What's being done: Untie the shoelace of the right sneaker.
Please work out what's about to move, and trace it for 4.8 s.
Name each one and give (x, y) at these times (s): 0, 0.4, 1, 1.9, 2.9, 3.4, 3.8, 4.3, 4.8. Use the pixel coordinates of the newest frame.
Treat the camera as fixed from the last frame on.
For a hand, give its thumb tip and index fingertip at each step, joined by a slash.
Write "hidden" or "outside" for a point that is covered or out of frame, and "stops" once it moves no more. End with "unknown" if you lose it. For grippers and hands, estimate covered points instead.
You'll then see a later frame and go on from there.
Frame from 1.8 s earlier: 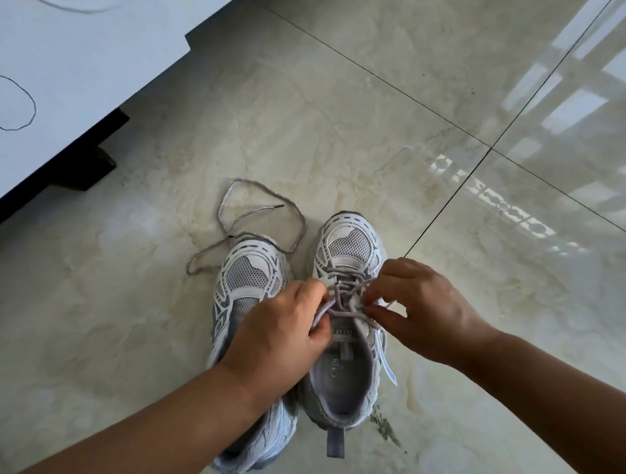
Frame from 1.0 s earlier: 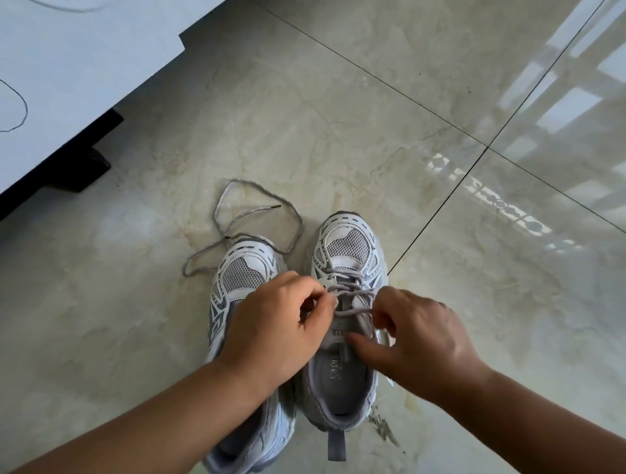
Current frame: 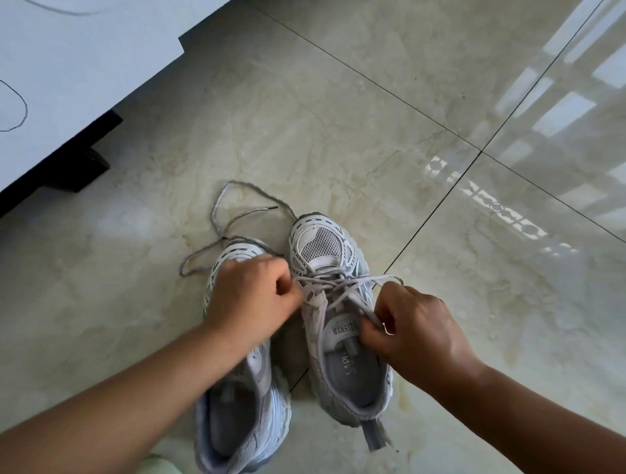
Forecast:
white and grey sneaker: (341, 323) (340, 323) (342, 323) (341, 323) (340, 336) stops
grey shoelace: (340, 283) (343, 283) (340, 287) (331, 284) (340, 307) (344, 304) (344, 302) (346, 299) (353, 300)
left hand: (299, 281)/(282, 296) (313, 305)/(317, 293) (315, 309)/(321, 299) (291, 299)/(293, 296) (333, 316)/(330, 285) (312, 316)/(327, 283) (315, 324)/(328, 292) (313, 329)/(328, 291) (310, 329)/(329, 291)
right hand: (360, 322)/(386, 325) (354, 321)/(382, 324) (356, 323)/(383, 325) (357, 325)/(382, 328) (341, 298)/(347, 305) (360, 285)/(371, 294) (347, 301)/(362, 308) (350, 288)/(375, 305) (389, 299)/(403, 297)

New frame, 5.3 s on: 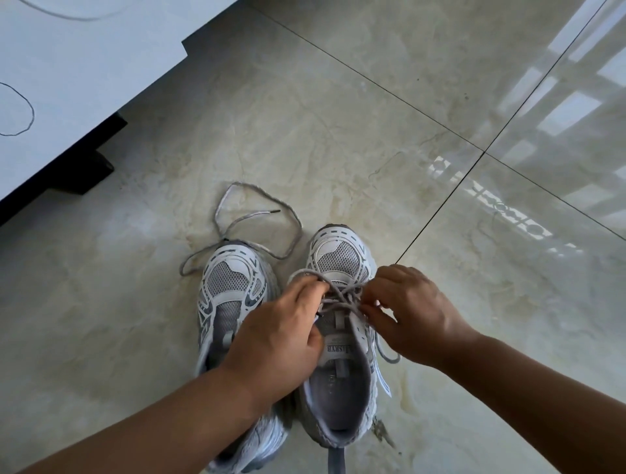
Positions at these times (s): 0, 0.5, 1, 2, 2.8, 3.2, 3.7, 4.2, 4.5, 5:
grey shoelace: (346, 299) (344, 297) (359, 305) (343, 295) (339, 293) (342, 294) (344, 292) (335, 291) (343, 291) (341, 291)
left hand: (309, 337)/(329, 292) (307, 342)/(328, 290) (306, 340)/(321, 292) (336, 297)/(323, 296) (330, 290)/(311, 300) (330, 287)/(320, 298) (330, 286)/(306, 304) (295, 280)/(288, 287) (325, 309)/(334, 295) (298, 300)/(310, 291)
right hand: (365, 299)/(371, 307) (357, 304)/(357, 305) (400, 316)/(403, 314) (357, 303)/(365, 305) (344, 315)/(362, 321) (344, 315)/(357, 320) (350, 313)/(362, 317) (348, 314)/(363, 321) (350, 315)/(362, 320) (352, 317)/(370, 327)

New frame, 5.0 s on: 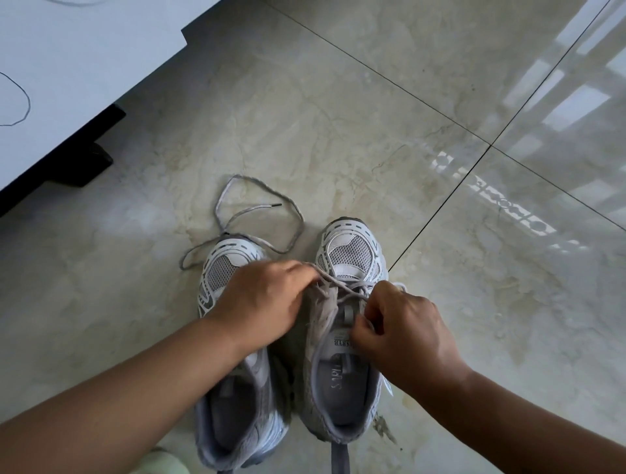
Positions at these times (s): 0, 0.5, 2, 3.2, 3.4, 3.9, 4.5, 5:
white and grey sneaker: (342, 330) (342, 332) (343, 330) (348, 337) (345, 337) (344, 338) (342, 364) (340, 366)
grey shoelace: (343, 286) (343, 290) (337, 282) (348, 293) (350, 293) (346, 292) (349, 317) (357, 322)
left hand: (299, 295)/(312, 286) (312, 287)/(302, 294) (282, 280)/(271, 288) (348, 302)/(338, 279) (329, 309)/(336, 279) (323, 310)/(331, 285) (316, 355)/(328, 328) (313, 363)/(326, 329)
right hand: (355, 313)/(372, 323) (352, 316)/(369, 323) (337, 316)/(352, 333) (361, 296)/(364, 302) (368, 296)/(375, 299) (352, 298)/(370, 304) (369, 306)/(384, 327) (398, 319)/(405, 320)

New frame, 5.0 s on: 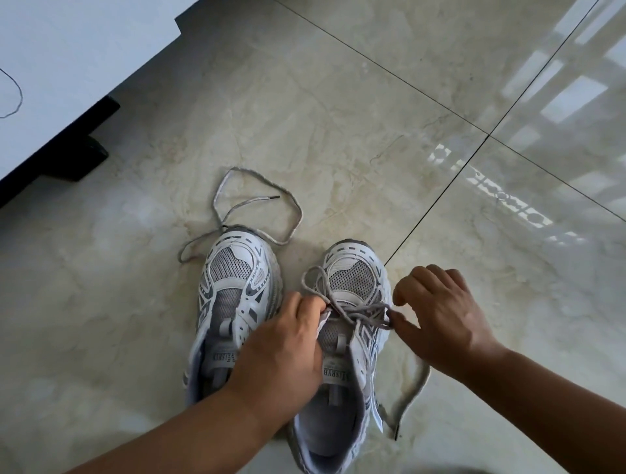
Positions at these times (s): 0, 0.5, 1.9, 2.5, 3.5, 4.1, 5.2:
left hand: (313, 353)/(326, 319) (319, 334)/(331, 304) (305, 359)/(318, 320) (304, 358)/(316, 321) (315, 325)/(327, 289) (316, 320)/(326, 282) (340, 313)/(342, 315)
right hand: (397, 308)/(404, 309) (372, 315)/(375, 325) (388, 325)/(397, 324) (383, 323)/(391, 322) (359, 308)/(357, 310) (365, 322)/(370, 334) (368, 322)/(360, 321)

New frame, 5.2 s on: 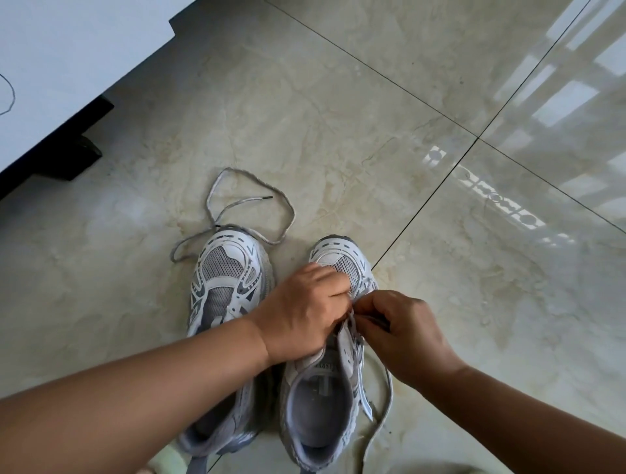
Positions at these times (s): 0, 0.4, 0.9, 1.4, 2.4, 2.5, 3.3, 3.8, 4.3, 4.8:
white and grey sneaker: (331, 352) (331, 354) (331, 354) (328, 349) (330, 350) (341, 344) (350, 334) (344, 334) (345, 334) (349, 330)
grey shoelace: (356, 318) (354, 311) (358, 312) (358, 316) (343, 309) (345, 300) (342, 287) (335, 288) (334, 285) (340, 284)
left hand: (331, 311)/(332, 313) (343, 314)/(339, 315) (354, 309)/(349, 315) (334, 308)/(338, 314) (331, 294)/(324, 299) (326, 288)/(319, 293) (286, 286)/(284, 275) (318, 298)/(303, 297) (317, 306)/(312, 295) (312, 297)/(320, 284)
right hand: (358, 319)/(350, 319) (359, 314)/(354, 316) (358, 319)/(354, 321) (386, 320)/(386, 315) (343, 323)/(350, 317) (358, 318)/(362, 312) (367, 309)/(376, 309) (317, 319)/(337, 332) (325, 313)/(340, 327) (331, 312)/(346, 326)

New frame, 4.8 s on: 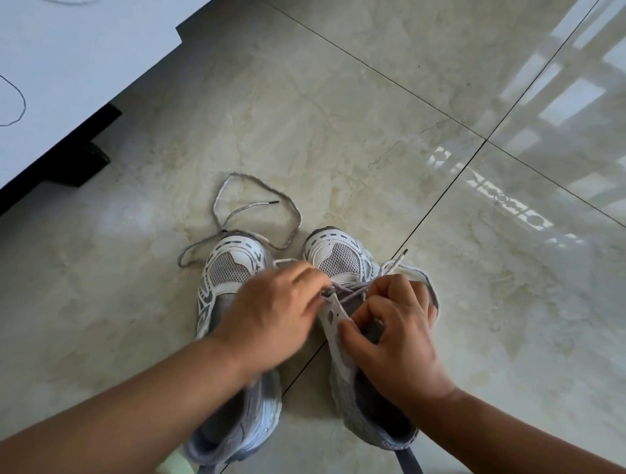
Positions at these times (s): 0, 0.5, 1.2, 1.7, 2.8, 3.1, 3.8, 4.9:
white and grey sneaker: (358, 337) (364, 338) (365, 339) (363, 341) (357, 357) (342, 362) (339, 372) (348, 377)
grey shoelace: (348, 290) (343, 289) (347, 290) (358, 290) (354, 301) (369, 313) (353, 314) (359, 313)
left hand: (320, 304)/(328, 290) (271, 282)/(275, 277) (301, 281)/(305, 277) (341, 308)/(340, 303) (333, 331)/(341, 327) (307, 344)/(327, 334) (331, 348)/(341, 339) (342, 353)/(357, 336)
right hand: (340, 319)/(355, 334) (349, 320)/(363, 337) (350, 321)/(363, 337) (348, 319)/(360, 335) (373, 297)/(378, 305) (430, 277)/(437, 279) (371, 300)/(353, 286) (372, 253)/(370, 256)

